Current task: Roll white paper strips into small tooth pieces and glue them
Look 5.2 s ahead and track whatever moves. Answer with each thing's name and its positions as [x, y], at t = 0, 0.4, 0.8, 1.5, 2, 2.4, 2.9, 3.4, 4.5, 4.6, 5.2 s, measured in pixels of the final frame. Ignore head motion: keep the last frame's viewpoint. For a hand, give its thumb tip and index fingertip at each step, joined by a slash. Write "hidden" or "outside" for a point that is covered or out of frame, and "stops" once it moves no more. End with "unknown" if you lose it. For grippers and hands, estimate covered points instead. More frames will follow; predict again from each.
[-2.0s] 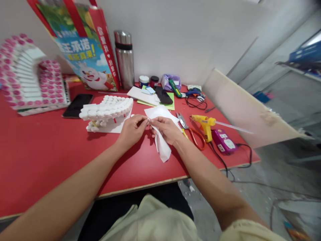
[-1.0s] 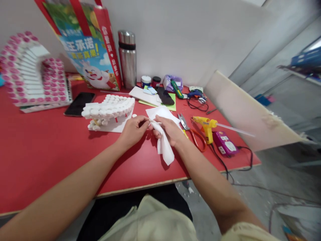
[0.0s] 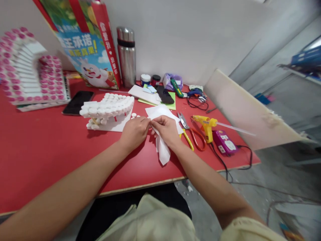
white tissue paper strip: [162, 147] [165, 144] [162, 139] [165, 141] [161, 141] [161, 134] [165, 139] [164, 133] [162, 138] [162, 137] [164, 135]
left hand: [148, 124]/[149, 127] [152, 121]/[153, 125] [149, 119]/[152, 123] [150, 119]/[151, 122] [148, 120]/[151, 122] [150, 121]/[153, 120] [152, 120]/[157, 122] [149, 118]/[152, 119] stops
right hand: [149, 121]/[152, 124] [151, 120]/[153, 121] [155, 111]/[153, 117] [150, 120]/[154, 121] [151, 119]/[153, 123] [153, 119]/[154, 123] [152, 120]/[154, 122] [155, 110]/[152, 120] [153, 117]/[149, 122] [153, 117]/[150, 121] [150, 120]/[153, 123]

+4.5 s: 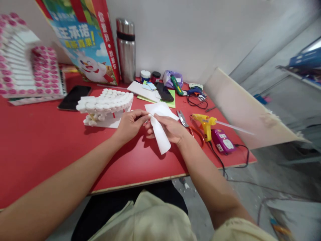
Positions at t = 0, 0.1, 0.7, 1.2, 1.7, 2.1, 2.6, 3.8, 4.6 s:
white tissue paper strip: [160, 135] [161, 134] [163, 132] [161, 136] [161, 136] [162, 135] [161, 135] [164, 132] [157, 127]

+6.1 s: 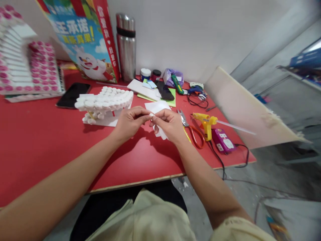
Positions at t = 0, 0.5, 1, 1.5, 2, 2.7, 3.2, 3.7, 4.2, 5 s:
white tissue paper strip: [159, 129] [158, 130] [160, 125] [163, 130] [155, 121] [154, 122] [154, 121] stops
left hand: [152, 116]/[153, 117] [152, 116]/[153, 118] [151, 114]/[150, 115] [153, 117]/[153, 119] [154, 115]/[151, 117] [151, 115]/[155, 116] [155, 116]/[153, 119] [156, 118]/[156, 124] [154, 118]/[149, 127] [150, 117]/[148, 124]
right hand: [149, 116]/[154, 120] [149, 116]/[152, 120] [160, 103]/[153, 115] [152, 114]/[152, 117] [149, 117]/[154, 118] [150, 114]/[152, 119] [151, 116]/[154, 119] [151, 118]/[154, 120] [149, 118]/[154, 122] [150, 121]/[154, 119]

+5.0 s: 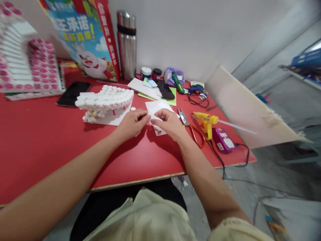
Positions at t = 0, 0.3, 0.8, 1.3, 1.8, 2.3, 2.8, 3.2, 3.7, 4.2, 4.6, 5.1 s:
white tissue paper strip: [155, 118] [156, 118] [162, 122] [165, 127] [156, 116] [157, 116] [156, 117] [156, 117] [155, 116] [160, 127] [161, 125] [155, 117]
left hand: [150, 116]/[148, 123] [150, 114]/[147, 122] [152, 114]/[153, 119] [154, 118]/[155, 122] [150, 113]/[150, 117] [152, 114]/[152, 120] [151, 113]/[150, 120] [152, 114]/[155, 118] [154, 116]/[154, 116] [154, 116]/[155, 118] [156, 115]/[155, 117] [154, 113]/[153, 115]
right hand: [150, 120]/[155, 118] [153, 117]/[154, 116] [158, 107]/[149, 116] [155, 113]/[152, 119] [152, 115]/[153, 118] [153, 114]/[157, 118] [152, 114]/[155, 118] [153, 113]/[153, 117] [151, 114]/[153, 118] [157, 107]/[151, 116] [152, 114]/[150, 115] [151, 112]/[155, 120]

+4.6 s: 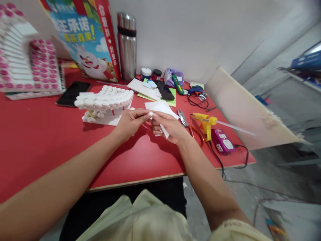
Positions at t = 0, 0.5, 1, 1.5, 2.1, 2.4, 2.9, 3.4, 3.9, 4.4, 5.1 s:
white tissue paper strip: [160, 126] [154, 117] [154, 117] [154, 115] [154, 115] [153, 115] [159, 121] [153, 116] stops
right hand: [151, 114]/[149, 116] [150, 112]/[154, 120] [151, 115]/[150, 120] [152, 115]/[154, 121] [152, 115]/[154, 120] [152, 113]/[152, 119] [155, 110]/[151, 115] [151, 118]/[152, 114] [151, 115]/[153, 119] [154, 116]/[155, 120] [153, 116]/[156, 121]

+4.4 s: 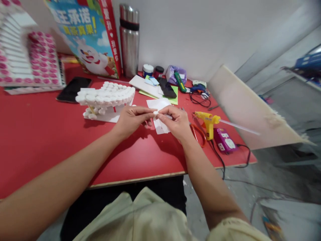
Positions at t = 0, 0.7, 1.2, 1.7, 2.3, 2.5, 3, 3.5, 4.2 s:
left hand: [159, 115]/[158, 113] [155, 114]/[158, 115] [153, 110]/[155, 112] [155, 111]/[155, 112] stops
right hand: [157, 114]/[158, 118] [156, 114]/[158, 118] [154, 111]/[156, 112] [158, 104]/[157, 112] [158, 110]/[154, 113] stops

